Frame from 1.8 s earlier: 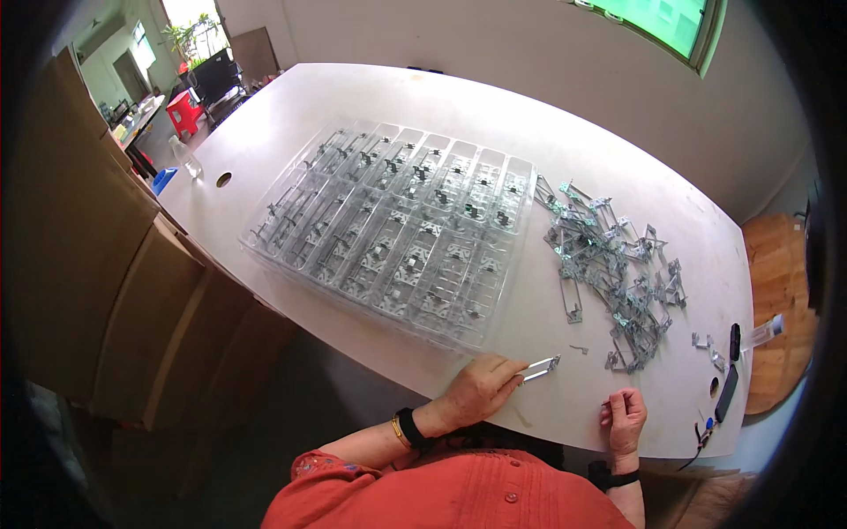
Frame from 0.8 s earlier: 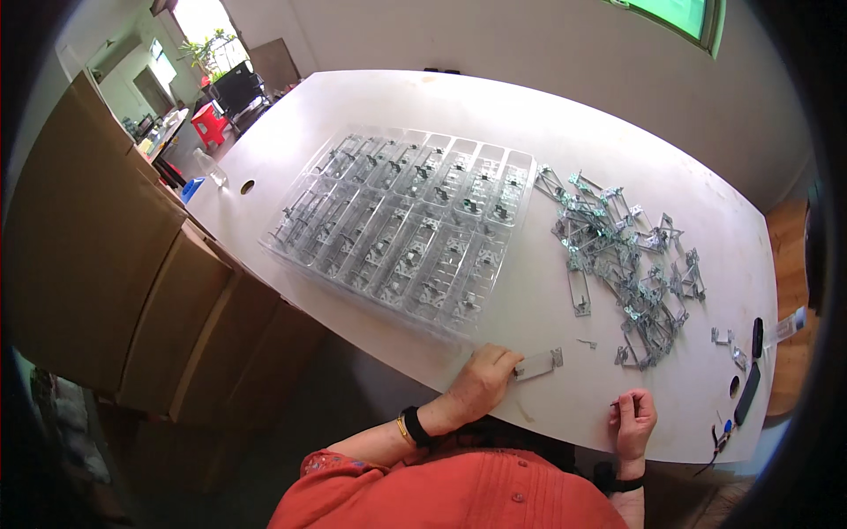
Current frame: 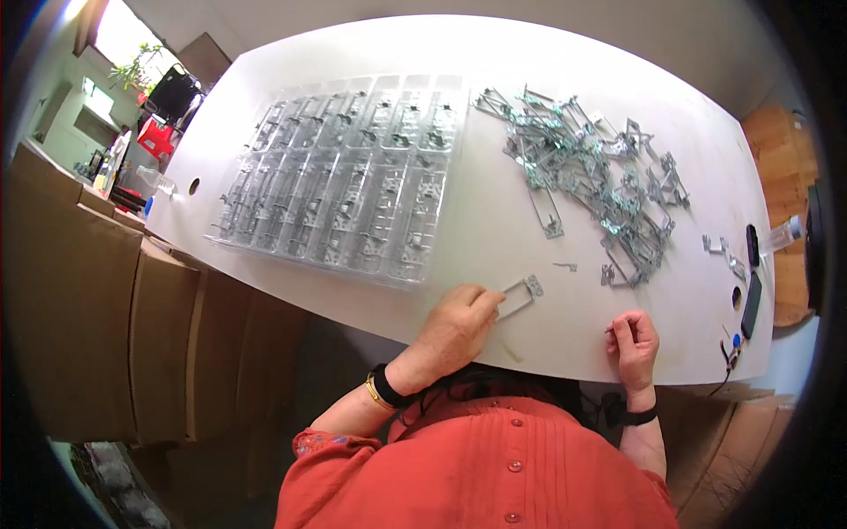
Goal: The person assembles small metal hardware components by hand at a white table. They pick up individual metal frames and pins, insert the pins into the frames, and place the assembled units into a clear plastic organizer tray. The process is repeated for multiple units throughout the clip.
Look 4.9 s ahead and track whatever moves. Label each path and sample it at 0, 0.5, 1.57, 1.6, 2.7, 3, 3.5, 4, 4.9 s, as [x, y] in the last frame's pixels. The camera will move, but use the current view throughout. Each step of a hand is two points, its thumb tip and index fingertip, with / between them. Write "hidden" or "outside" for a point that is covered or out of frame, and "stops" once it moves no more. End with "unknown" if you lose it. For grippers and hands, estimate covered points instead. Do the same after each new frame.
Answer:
rectangular metal frame: [513, 299] [525, 332] [350, 102] [352, 102] [383, 110] stops
left hand: [493, 313]/[500, 299] [498, 325]/[503, 317] [334, 110]/[332, 113] [336, 110]/[334, 114] [370, 113]/[366, 115] [370, 112]/[369, 113] [363, 108]/[368, 113] [355, 120]/[368, 121] [355, 127]/[378, 120]

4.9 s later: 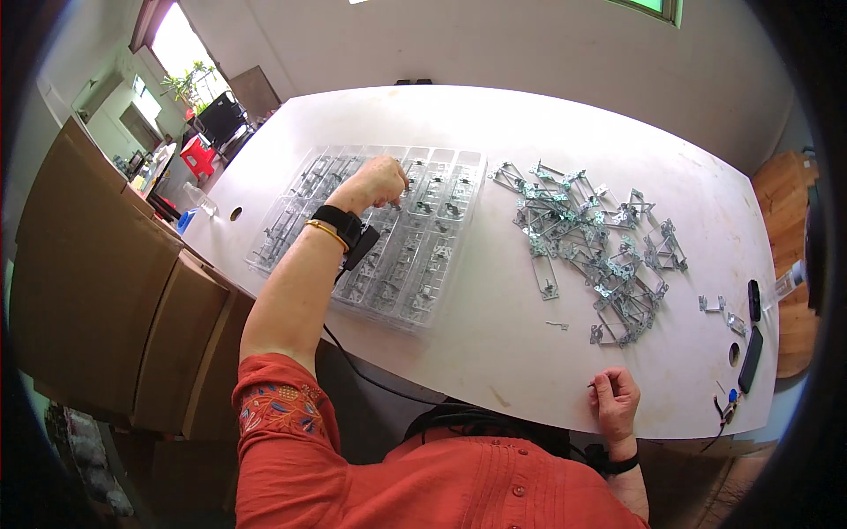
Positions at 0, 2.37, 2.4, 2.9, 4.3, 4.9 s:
rectangular metal frame: [412, 180] [385, 182] stops
left hand: [387, 190]/[407, 184] [548, 503]/[599, 433] [555, 510]/[601, 434] [498, 512]/[538, 474] [465, 376]/[443, 381] [462, 375]/[437, 380]
right hand: [598, 375]/[600, 380] [616, 360]/[616, 366] [613, 359]/[613, 364] [610, 368]/[610, 372] [616, 373]/[617, 379] [615, 372]/[616, 380]

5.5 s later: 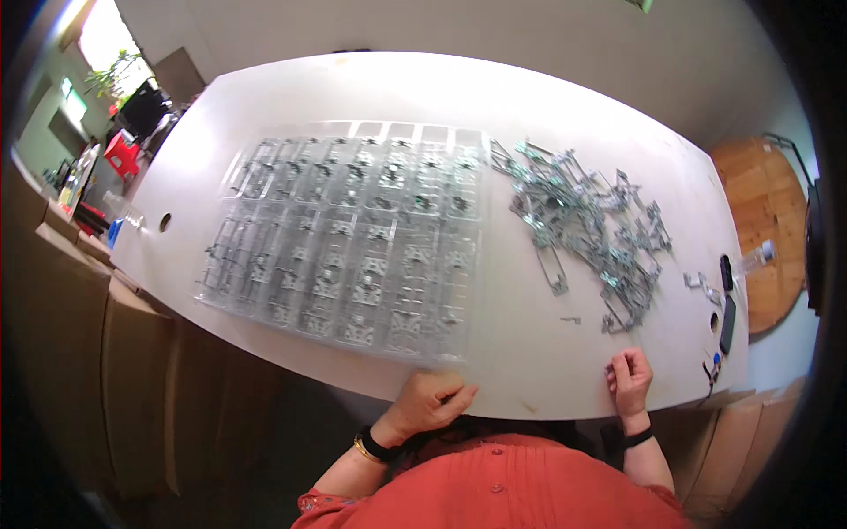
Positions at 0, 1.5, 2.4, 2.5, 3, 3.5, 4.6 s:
rectangular metal frame: [551, 266] hidden [545, 287] [550, 300] [560, 319] stops
rectangular metal frame: hidden [512, 160] [512, 160] [512, 160] [512, 160] [505, 152] [501, 184]
tangled bunch of metal frames: [545, 202] [545, 202] [550, 214] [551, 222] [551, 234] stops
left hand: [475, 388]/[446, 399] [579, 270]/[565, 241] [529, 259]/[540, 225] [533, 268]/[543, 234] [547, 288]/[545, 257] [520, 181]/[509, 177] [486, 183]/[485, 186]
right hand: [617, 355]/[616, 362] [605, 377]/[604, 381] [614, 392]/[614, 392] stops

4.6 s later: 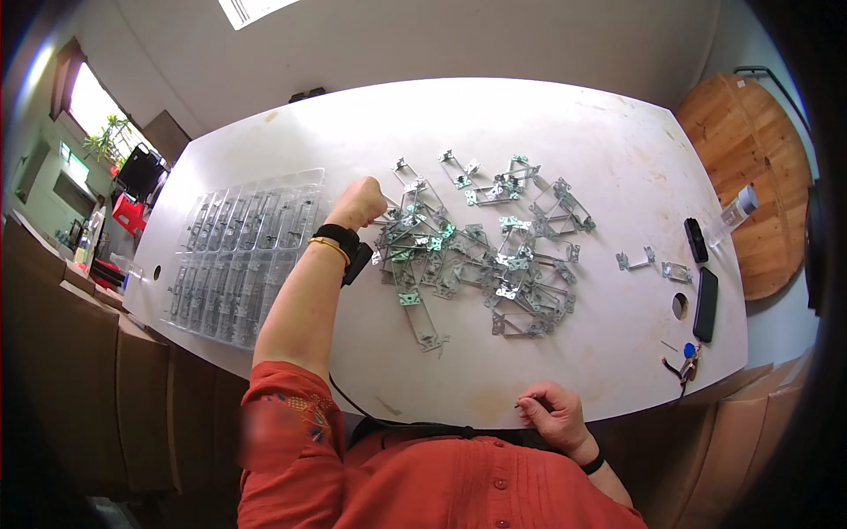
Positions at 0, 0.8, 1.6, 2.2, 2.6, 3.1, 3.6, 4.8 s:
rectangular metal frame: hidden hidden hidden hidden hidden [438, 355] [422, 373] [410, 367]
left hand: [374, 205]/[378, 207] [371, 199]/[377, 196] [375, 200]/[379, 197] [386, 195]/[390, 196] [423, 214]/[428, 213] [416, 351]/[416, 350] [408, 367]/[413, 364] [377, 381]/[385, 366]
right hand: [521, 404]/[522, 402] [523, 402]/[523, 400] [523, 398]/[524, 398] [524, 396]/[525, 396] [527, 393]/[528, 393] [531, 387]/[532, 387] [535, 381]/[538, 384] [548, 372]/[549, 378]

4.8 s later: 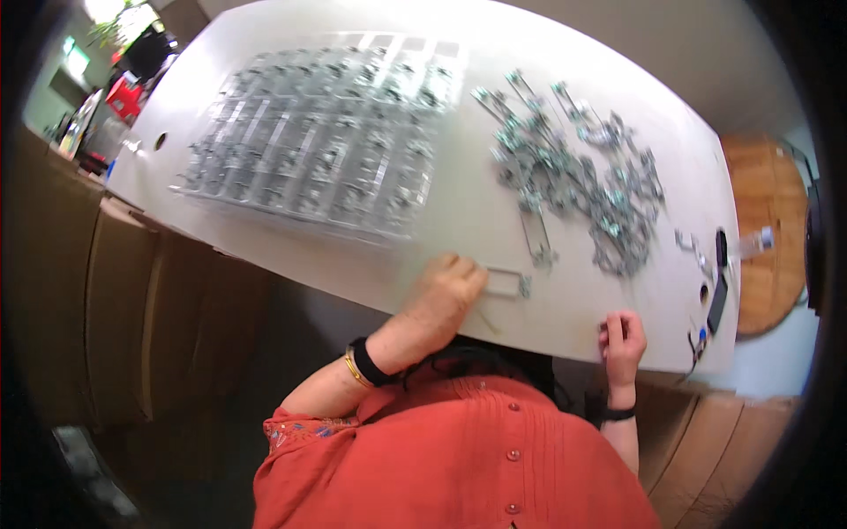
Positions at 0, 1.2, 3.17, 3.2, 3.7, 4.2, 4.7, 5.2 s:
small metal pin: [551, 260] [551, 260] [553, 263] [552, 263] [567, 267] [575, 272] [566, 281] [586, 301]
left hand: [465, 293]/[481, 276] [492, 323]/[506, 304] [485, 313]/[499, 295] [484, 313]/[499, 295] [484, 312]/[499, 295] [483, 309]/[497, 294] stops
right hand: [613, 315]/[610, 321] [605, 319]/[604, 324] [564, 259]/[566, 254] [564, 259]/[566, 254] [596, 263]/[600, 263] [590, 271]/[593, 270] [575, 281]/[577, 280] [593, 303]/[600, 303]

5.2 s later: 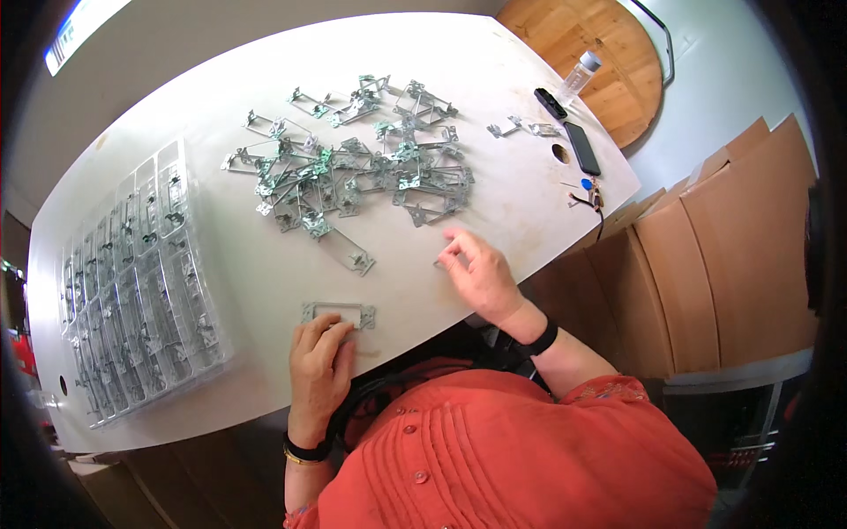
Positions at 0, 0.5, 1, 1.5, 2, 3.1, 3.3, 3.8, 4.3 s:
left hand: [347, 344]/[348, 326] [346, 343]/[344, 327] [367, 336]/[353, 323] [358, 339]/[340, 333] [355, 328]/[348, 327] [296, 332]/[300, 317] [298, 336]/[304, 318] [321, 332]/[311, 314] [342, 340]/[313, 306]
right hand: [446, 256]/[454, 251] [426, 273]/[432, 268] [417, 294]/[418, 287] [413, 292]/[417, 285] [406, 297]/[410, 289] [393, 288]/[391, 278] stops

